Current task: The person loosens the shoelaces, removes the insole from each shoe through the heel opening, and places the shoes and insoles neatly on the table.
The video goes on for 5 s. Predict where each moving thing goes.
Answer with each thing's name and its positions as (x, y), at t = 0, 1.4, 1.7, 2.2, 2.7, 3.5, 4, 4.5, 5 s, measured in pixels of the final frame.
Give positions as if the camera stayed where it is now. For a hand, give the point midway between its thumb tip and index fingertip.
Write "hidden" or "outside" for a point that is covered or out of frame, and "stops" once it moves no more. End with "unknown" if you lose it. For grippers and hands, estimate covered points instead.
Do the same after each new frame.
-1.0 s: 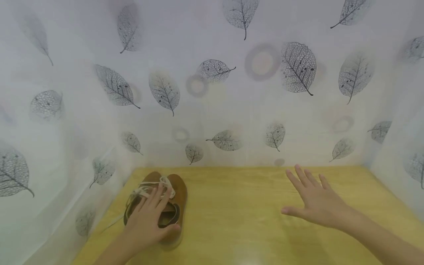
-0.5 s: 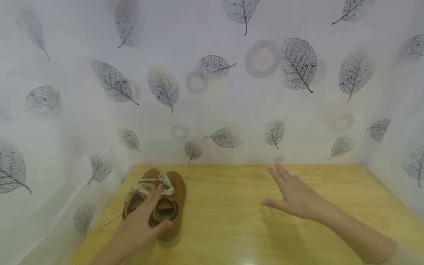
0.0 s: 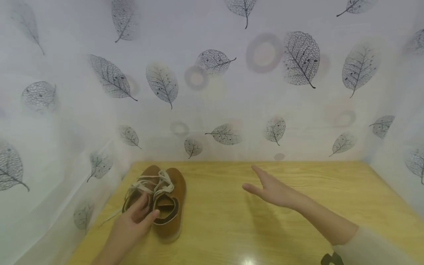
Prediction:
brown leather shoe with white laces: (170, 203) (170, 203) (170, 203) (170, 203) (170, 201) (176, 200) (178, 202) (182, 205) (184, 210)
left hand: (152, 200) (147, 220) (148, 220) (150, 214) (159, 219) (165, 214) (168, 209) (174, 206) (176, 200)
right hand: (249, 175) (207, 201) (198, 205) (187, 208) (173, 212) (182, 210) (187, 211) (195, 213) (199, 216)

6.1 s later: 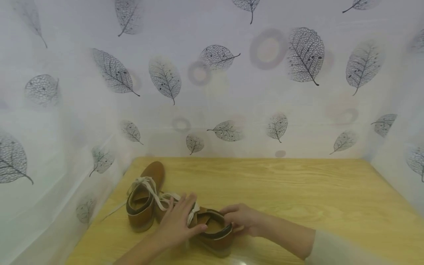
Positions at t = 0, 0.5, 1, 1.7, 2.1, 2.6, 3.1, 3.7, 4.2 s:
brown leather shoe with white laces: (197, 223) (204, 228) (210, 229) (217, 229) (223, 225) (232, 219) (233, 219) (233, 216) (235, 215)
left hand: (201, 209) (208, 215) (212, 223) (219, 223) (227, 219) (235, 216) (220, 218) (218, 208) (219, 207)
right hand: (221, 221) (231, 221) (241, 219) (251, 223) (258, 218) (268, 215) (268, 215) (270, 213) (273, 210)

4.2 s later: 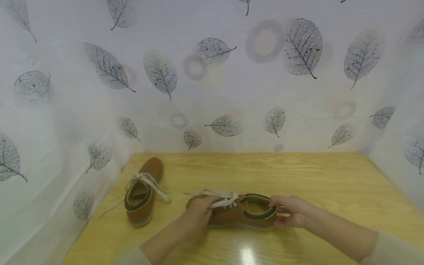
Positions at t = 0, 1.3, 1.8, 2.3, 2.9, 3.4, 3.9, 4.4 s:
left hand: (216, 202) (213, 237) (208, 222) (195, 197) (189, 185) (176, 178) (157, 174) (133, 168)

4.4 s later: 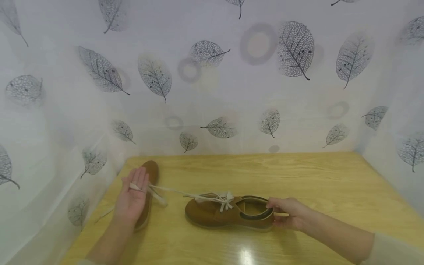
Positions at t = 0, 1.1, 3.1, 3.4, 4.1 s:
brown leather shoe with white laces: (229, 212) (230, 213) (240, 216) stops
left hand: (128, 172) (51, 180) unknown
right hand: (268, 208) (267, 209) (280, 214) stops

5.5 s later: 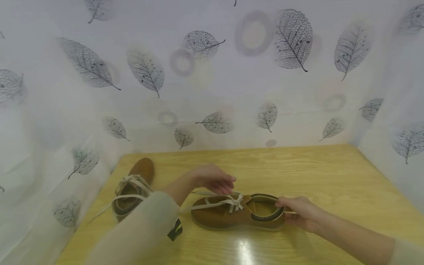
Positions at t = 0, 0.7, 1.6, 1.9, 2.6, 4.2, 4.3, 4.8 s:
left hand: (234, 185) (241, 198) (213, 159) (200, 154) (165, 139) unknown

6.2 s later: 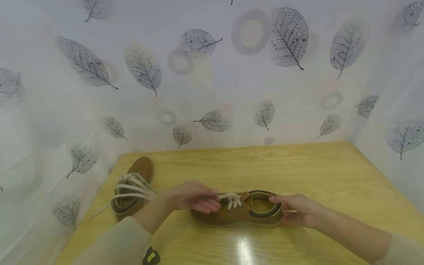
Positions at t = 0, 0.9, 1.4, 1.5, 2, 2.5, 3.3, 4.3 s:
left hand: (218, 199) (239, 203) (241, 205) (241, 207) (242, 206) (240, 209) (236, 206) (223, 189)

